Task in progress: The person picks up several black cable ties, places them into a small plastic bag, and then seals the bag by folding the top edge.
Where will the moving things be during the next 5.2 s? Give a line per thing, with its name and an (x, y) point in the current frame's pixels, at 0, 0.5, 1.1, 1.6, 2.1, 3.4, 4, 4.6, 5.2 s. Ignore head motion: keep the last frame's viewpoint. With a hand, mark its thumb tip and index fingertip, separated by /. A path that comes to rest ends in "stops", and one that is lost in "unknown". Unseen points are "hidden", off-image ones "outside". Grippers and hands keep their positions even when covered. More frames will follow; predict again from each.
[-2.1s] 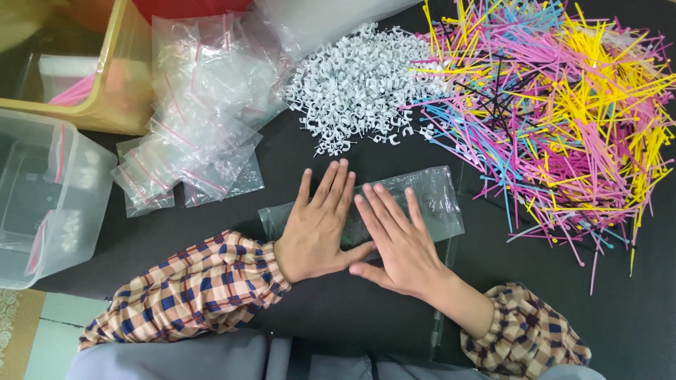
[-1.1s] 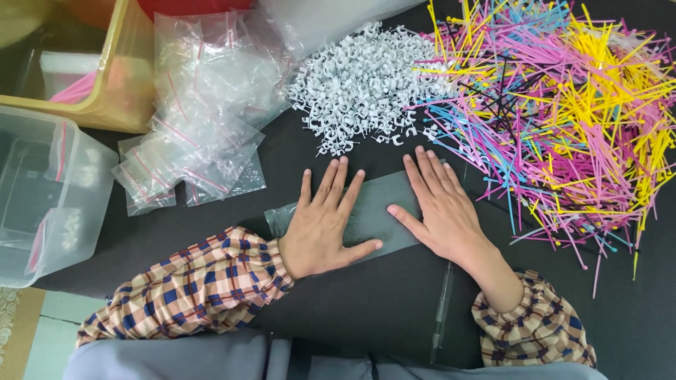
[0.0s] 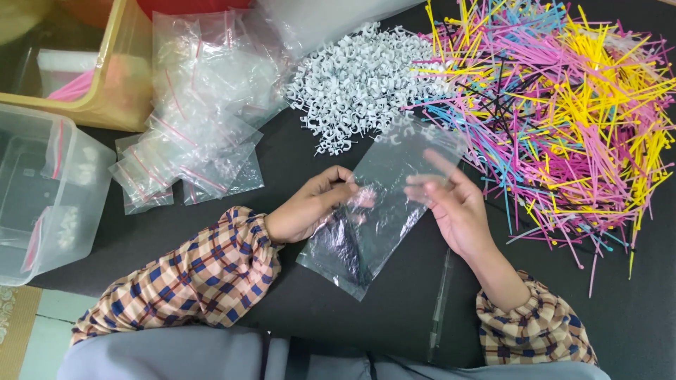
clear plastic bag with black cable ties: (382, 206) (392, 217) (386, 224) (381, 242) (376, 256) (377, 248) (381, 245) (378, 251) (377, 249)
left hand: (356, 185)/(356, 185) (364, 248)/(365, 242) (367, 234)/(380, 194) (354, 193)/(369, 184) (347, 187)/(366, 170) (356, 188)/(360, 185) (358, 193)/(360, 178) (345, 185)/(357, 184) (350, 193)/(356, 186)
right hand: (433, 187)/(433, 151) (430, 184)/(428, 151) (419, 194)/(409, 166) (410, 197)/(397, 177) (422, 201)/(407, 205) (410, 204)/(404, 187) (416, 199)/(410, 183) (429, 194)/(409, 202) (416, 209)/(405, 205)

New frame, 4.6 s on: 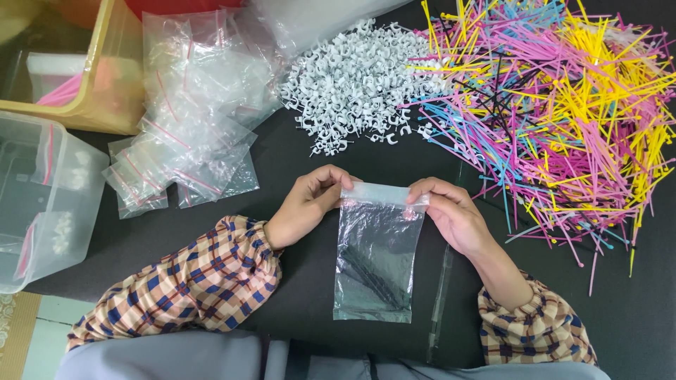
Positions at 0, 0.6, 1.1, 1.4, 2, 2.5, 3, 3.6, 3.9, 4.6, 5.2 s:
clear plastic bag with black cable ties: (377, 251) (375, 249) (376, 244) stops
left hand: (343, 185)/(355, 184) (348, 193)/(354, 186) (350, 193)/(350, 171) (349, 191)/(352, 186) (354, 203)/(357, 189) (353, 194)/(358, 183) (354, 197)/(359, 190) (345, 197)/(357, 193) (349, 205)/(361, 194) (350, 191)/(359, 188) (352, 194)/(358, 188)
right hand: (427, 193)/(408, 202) (414, 208)/(403, 205) (411, 201)/(406, 187) (414, 195)/(406, 190) (415, 205)/(408, 193) (415, 195)/(403, 190) (409, 204)/(403, 193) (429, 194)/(400, 196) (408, 209)/(402, 193) (413, 197)/(402, 189) (408, 205)/(403, 193)

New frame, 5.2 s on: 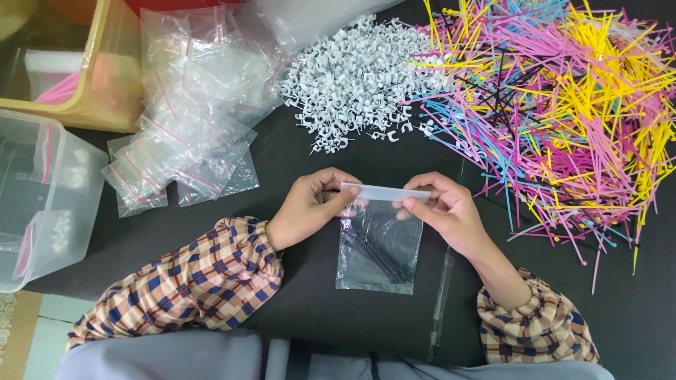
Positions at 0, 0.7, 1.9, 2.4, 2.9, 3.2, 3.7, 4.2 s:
clear plastic bag with black cable ties: (379, 239) (376, 229) (380, 217) (379, 216) (380, 218) (385, 218) (384, 214) (386, 206)
left hand: (353, 192)/(358, 186) (348, 195)/(355, 169) (343, 197)/(353, 163) (351, 195)/(354, 164) (352, 195)/(352, 165) (354, 196)/(363, 186) (363, 204)/(366, 184) (364, 208)/(365, 185)
right hand: (409, 203)/(405, 191) (426, 199)/(399, 198) (419, 195)/(402, 193) (408, 201)/(399, 186) (406, 205)/(396, 193) (411, 204)/(400, 191) (413, 199)/(403, 193) (419, 194)/(408, 192)

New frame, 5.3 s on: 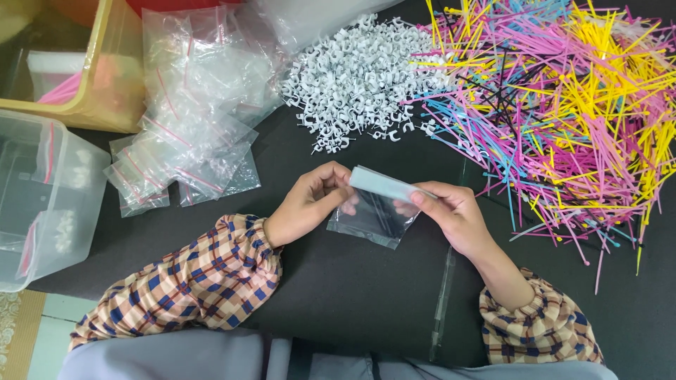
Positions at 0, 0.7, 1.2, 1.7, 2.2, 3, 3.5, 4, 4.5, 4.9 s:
clear plastic bag with black cable ties: (376, 207) (374, 211) (375, 212) (376, 210) (381, 214) (368, 208) (269, 208) (11, 42) (41, 47) (63, 53)
left hand: (351, 191)/(355, 190) (350, 195)/(353, 197) (351, 192)/(352, 195) (349, 194)/(358, 180) (353, 190)/(364, 182) (343, 183)/(346, 177) (223, 177)/(216, 157) outside outside (25, 37)/(3, 19)
right hand: (415, 195)/(402, 191) (412, 200)/(398, 196) (413, 200)/(399, 196) (414, 198)/(400, 195) (419, 195)/(400, 194) (409, 193)/(398, 187) (329, 174)/(315, 155) (90, 3)/outside (72, 13)/(71, 10) (81, 5)/(106, 17)

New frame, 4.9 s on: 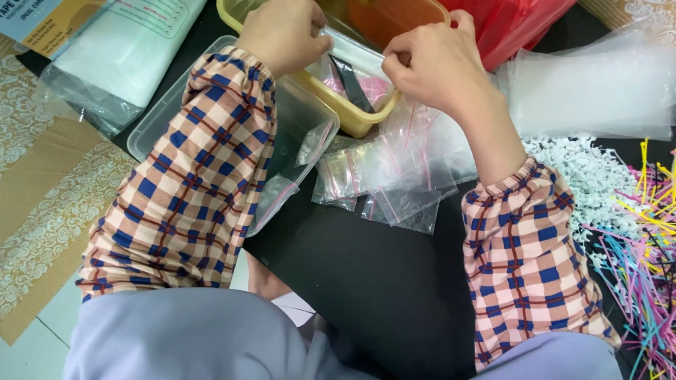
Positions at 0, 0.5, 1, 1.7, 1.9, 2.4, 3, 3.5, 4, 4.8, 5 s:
clear plastic bag with black cable ties: (352, 70) (365, 68) (365, 22) (378, 38) (369, 41) (358, 81) (354, 76) (377, 92) stops
left hand: (327, 42)/(320, 22) (344, 27)/(337, 13) unknown
right hand: (400, 53)/(398, 63) (411, 42)/(409, 28) (428, 11)/(408, 17) (423, 39)/(417, 9) (412, 42)/(409, 14) (396, 68)/(383, 55) (391, 65)/(381, 54) (438, 129)/(435, 112) (520, 301)/(519, 277) (623, 302)/(670, 289) (636, 303)/outside

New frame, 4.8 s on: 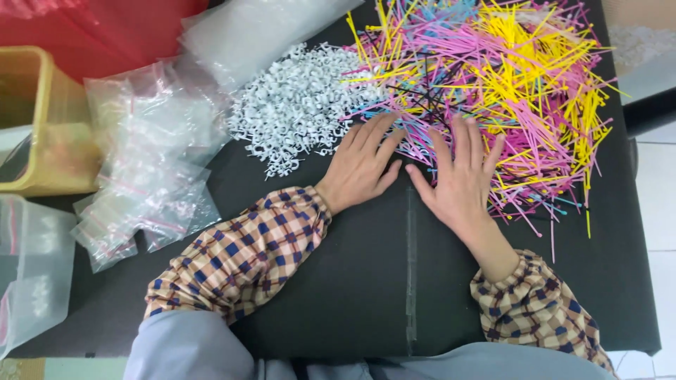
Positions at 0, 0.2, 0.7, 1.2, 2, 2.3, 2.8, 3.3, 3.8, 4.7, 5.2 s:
blue cable tie: hidden hidden hidden (435, 147) (442, 154) (462, 144) (493, 146) (484, 149) hidden hidden hidden
left hand: (398, 159)/(404, 128) (408, 150)/(414, 116) (411, 150)/(424, 119) (405, 148)/(422, 120) (403, 156)/(412, 142) (406, 158)/(412, 144) (406, 154)/(408, 148) (411, 149)/(411, 146) (409, 144)/(412, 140) (406, 142)/(415, 126) (422, 157)/(419, 149)
right hand: (411, 162)/(432, 129) (424, 156)/(449, 124) (430, 157)/(444, 129) (446, 156)/(453, 139) (463, 168)/(468, 159) (477, 163)/(484, 158) (499, 162)/(507, 158) (493, 161)/(506, 143) (466, 166)/(469, 163) (493, 164)/(492, 159) (468, 168)/(467, 164)

